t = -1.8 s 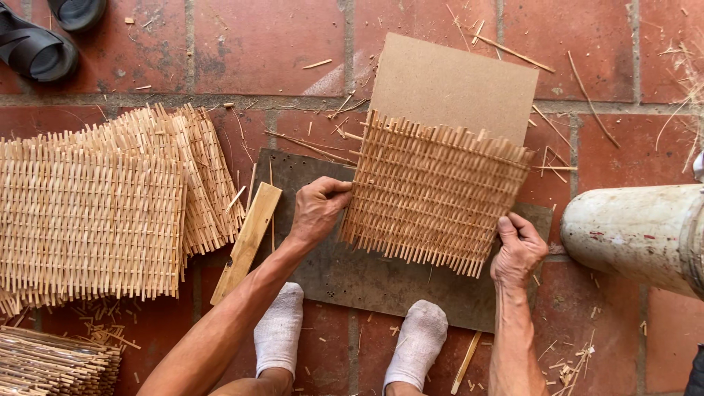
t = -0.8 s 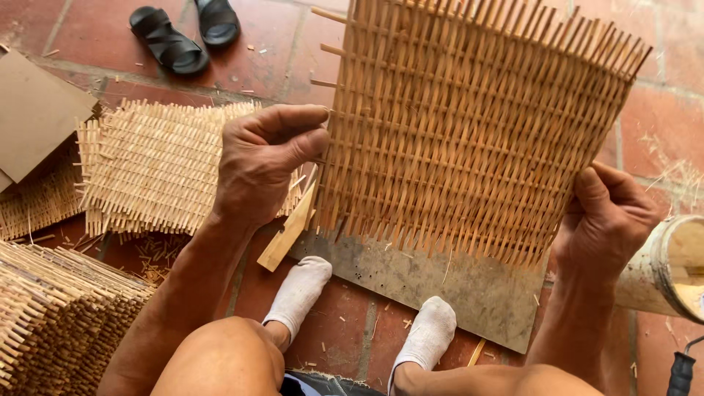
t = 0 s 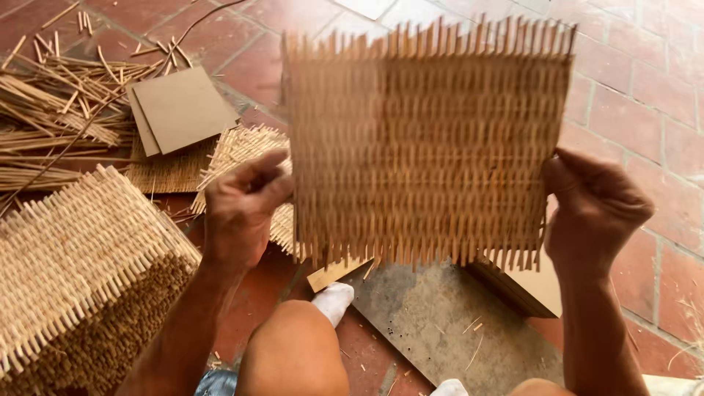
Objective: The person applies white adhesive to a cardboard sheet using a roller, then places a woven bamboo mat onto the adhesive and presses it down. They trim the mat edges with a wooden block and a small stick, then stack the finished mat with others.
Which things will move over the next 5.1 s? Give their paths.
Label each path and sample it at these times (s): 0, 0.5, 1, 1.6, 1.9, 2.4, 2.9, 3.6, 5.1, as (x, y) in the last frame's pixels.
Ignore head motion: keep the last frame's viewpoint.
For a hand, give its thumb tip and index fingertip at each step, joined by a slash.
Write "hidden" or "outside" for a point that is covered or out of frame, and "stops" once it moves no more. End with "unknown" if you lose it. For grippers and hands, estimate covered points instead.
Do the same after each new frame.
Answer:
woven bamboo mat: (424, 148) (431, 245) (434, 261) (486, 196) (380, 121) (292, 114) (302, 114) (55, 223) (84, 236)
left hand: (287, 178)/(286, 154) (335, 252)/(342, 235) (344, 263)/(350, 247) (384, 199)/(392, 177) (252, 152)/(256, 135) (138, 173)/(147, 163) (159, 180)/(168, 175) outside outside
right hand: (555, 164)/(562, 155) (534, 263)/(537, 257) (533, 290)/(536, 287) (576, 233)/(568, 224) (483, 123)/(478, 127) (409, 104)/(400, 100) (418, 102)/(406, 100) (136, 166)/(132, 163) (162, 181)/(162, 181)

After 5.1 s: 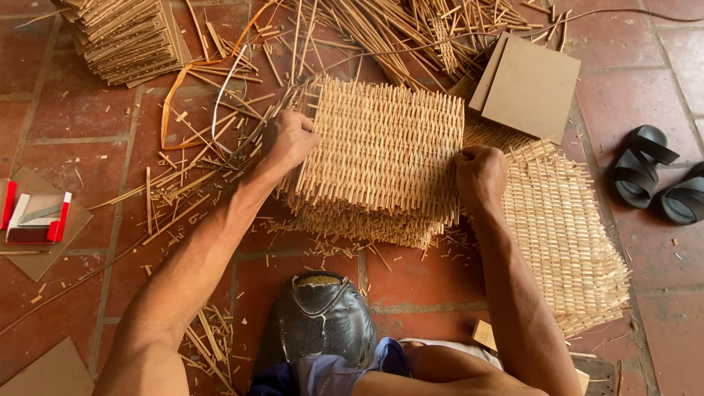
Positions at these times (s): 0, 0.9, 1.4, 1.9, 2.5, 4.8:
woven bamboo mat: (382, 148) (380, 148) (385, 153) (379, 153) (374, 155) (412, 234)
woven bamboo mat: (556, 236) (556, 236) (556, 236) (556, 236) (556, 236) (548, 273)
left hand: (317, 134)/(312, 140) (361, 140)/(336, 152) (384, 156)/(345, 134) (359, 150)/(341, 141) (387, 183)/(394, 134) (540, 231)/(524, 183)
right hand: (462, 155)/(460, 154) (460, 150)/(453, 151) (443, 141)/(454, 124) (385, 148)/(407, 118) (383, 150)/(403, 118) unknown

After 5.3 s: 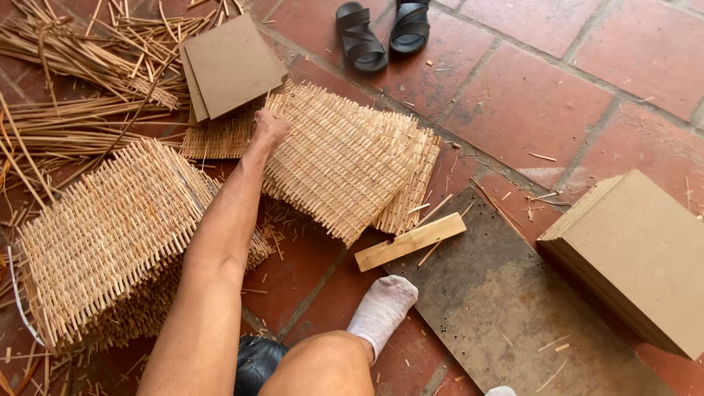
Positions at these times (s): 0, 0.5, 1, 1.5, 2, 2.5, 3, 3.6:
woven bamboo mat: (336, 163) (325, 159) (437, 213) (493, 334) (504, 346) stops
flat wooden block: (410, 242) (410, 242) (410, 242) (410, 242) (412, 250) (398, 259) (518, 367) (509, 356)
left hand: (292, 127)/(286, 118) (285, 120)/(281, 113) (372, 197)/(387, 181) (431, 265)/(429, 266) (390, 243)/(387, 229) (386, 261)/(386, 244) (493, 354)/(509, 352) (497, 349)/(506, 347)

